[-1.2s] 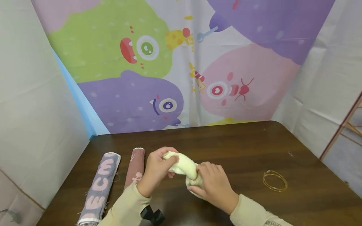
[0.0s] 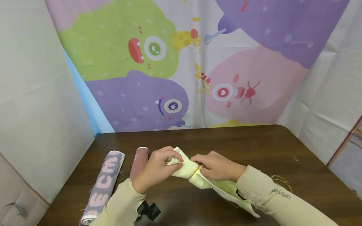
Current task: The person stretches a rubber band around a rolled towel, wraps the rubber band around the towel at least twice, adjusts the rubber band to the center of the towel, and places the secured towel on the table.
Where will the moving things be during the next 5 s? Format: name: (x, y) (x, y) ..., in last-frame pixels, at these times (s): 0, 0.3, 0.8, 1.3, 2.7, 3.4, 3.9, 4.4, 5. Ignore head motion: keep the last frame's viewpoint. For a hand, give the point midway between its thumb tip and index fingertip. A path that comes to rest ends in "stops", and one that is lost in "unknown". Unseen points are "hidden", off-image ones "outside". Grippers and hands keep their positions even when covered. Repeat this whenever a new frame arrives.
pale yellow rolled towel: (205, 181) (205, 187) (203, 187) (203, 195) (200, 181) (201, 190) (192, 197) (193, 195) (188, 195)
yellow rubber band: (196, 171) (188, 177) (187, 175) (188, 183) (195, 173) (196, 187) (187, 191) (188, 189) (188, 193)
left hand: (181, 161) (177, 160) (174, 161) (176, 163) (169, 152) (173, 170) (172, 167) (175, 168) (169, 161)
right hand: (192, 163) (187, 170) (189, 170) (190, 181) (198, 178) (203, 189) (187, 184) (190, 181) (195, 187)

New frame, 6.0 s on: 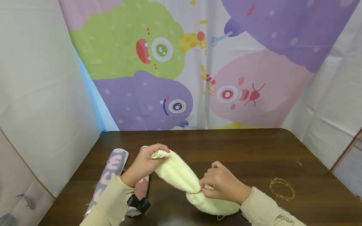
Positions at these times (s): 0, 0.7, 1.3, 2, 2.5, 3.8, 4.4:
pale yellow rolled towel: (191, 186) (188, 174) (187, 170) (192, 160) (197, 156) stops
yellow rubber band: (197, 191) (194, 178) (188, 170) (190, 158) (193, 156) stops
left hand: (167, 153) (163, 148) (156, 145) (154, 146) (160, 150) (157, 148) (133, 148)
right hand: (199, 184) (200, 184) (214, 178) (223, 161) (228, 150) (239, 148) (263, 160)

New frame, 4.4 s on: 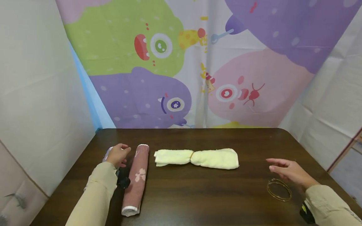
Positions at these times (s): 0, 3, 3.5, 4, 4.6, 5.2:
pink flowered rolled towel: (136, 179) (140, 179) (152, 181) (159, 181) (174, 183) (188, 183)
yellow rubber band: (279, 190) hidden (278, 170) (264, 165) (245, 166) (232, 167)
left hand: (130, 147) (147, 153) (161, 156) (170, 159) (187, 164) (199, 165)

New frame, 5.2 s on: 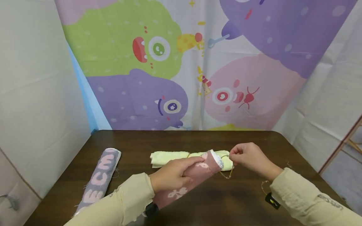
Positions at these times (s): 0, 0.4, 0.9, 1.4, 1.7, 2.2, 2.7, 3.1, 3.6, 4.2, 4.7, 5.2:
pink flowered rolled towel: (184, 183) (195, 185) (186, 182) (191, 176) (198, 173) (203, 174) (182, 184) (187, 188) stops
yellow rubber band: (227, 166) (227, 169) (220, 162) (217, 160) (216, 164) (212, 167) (200, 157) (202, 167) (204, 164) (204, 170) (200, 173) (197, 171)
left hand: (195, 166) (199, 173) (197, 163) (196, 165) (193, 171) (193, 170) (189, 159) (190, 163) (191, 165) (190, 168) (188, 175) (187, 171)
right hand: (227, 156) (222, 156) (218, 157) (213, 153) (212, 154) (207, 158) (205, 153) (210, 154) (210, 162) (213, 158) (213, 156) (205, 166)

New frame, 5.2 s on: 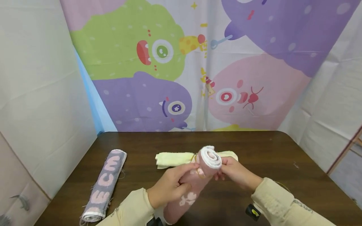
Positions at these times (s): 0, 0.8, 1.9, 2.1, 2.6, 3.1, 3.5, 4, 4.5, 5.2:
pink flowered rolled towel: (191, 188) (194, 191) (182, 186) (182, 186) (184, 186) (184, 186) (184, 187) (182, 187) stops
yellow rubber band: (202, 171) (204, 164) (200, 157) (203, 158) (200, 160) (200, 162) (203, 161) (202, 159) (204, 157) (207, 168)
left hand: (192, 171) (197, 166) (183, 158) (184, 157) (185, 155) (186, 157) (187, 160) (185, 159) (185, 158) (190, 164)
right hand: (209, 167) (205, 166) (211, 158) (215, 160) (207, 169) (209, 174) (212, 162) (216, 157) (219, 152) (206, 165)

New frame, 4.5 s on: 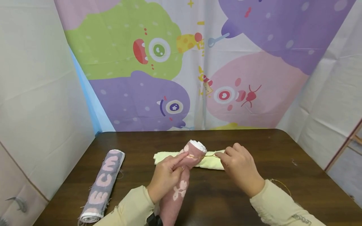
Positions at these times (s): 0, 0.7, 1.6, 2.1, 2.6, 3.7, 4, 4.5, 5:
pink flowered rolled towel: (179, 185) (180, 184) (201, 178) (201, 177) (203, 180) (196, 195) (194, 183) (201, 174) (212, 180)
yellow rubber band: (201, 156) (205, 168) (205, 178) (205, 179) (202, 173) (207, 174) (197, 151) (190, 145) (190, 165)
left hand: (182, 157) (188, 163) (193, 176) (194, 175) (194, 181) (198, 175) (193, 159) (186, 152) (188, 161)
right hand: (217, 151) (203, 164) (202, 176) (202, 176) (208, 177) (208, 170) (200, 159) (199, 180) (218, 184)

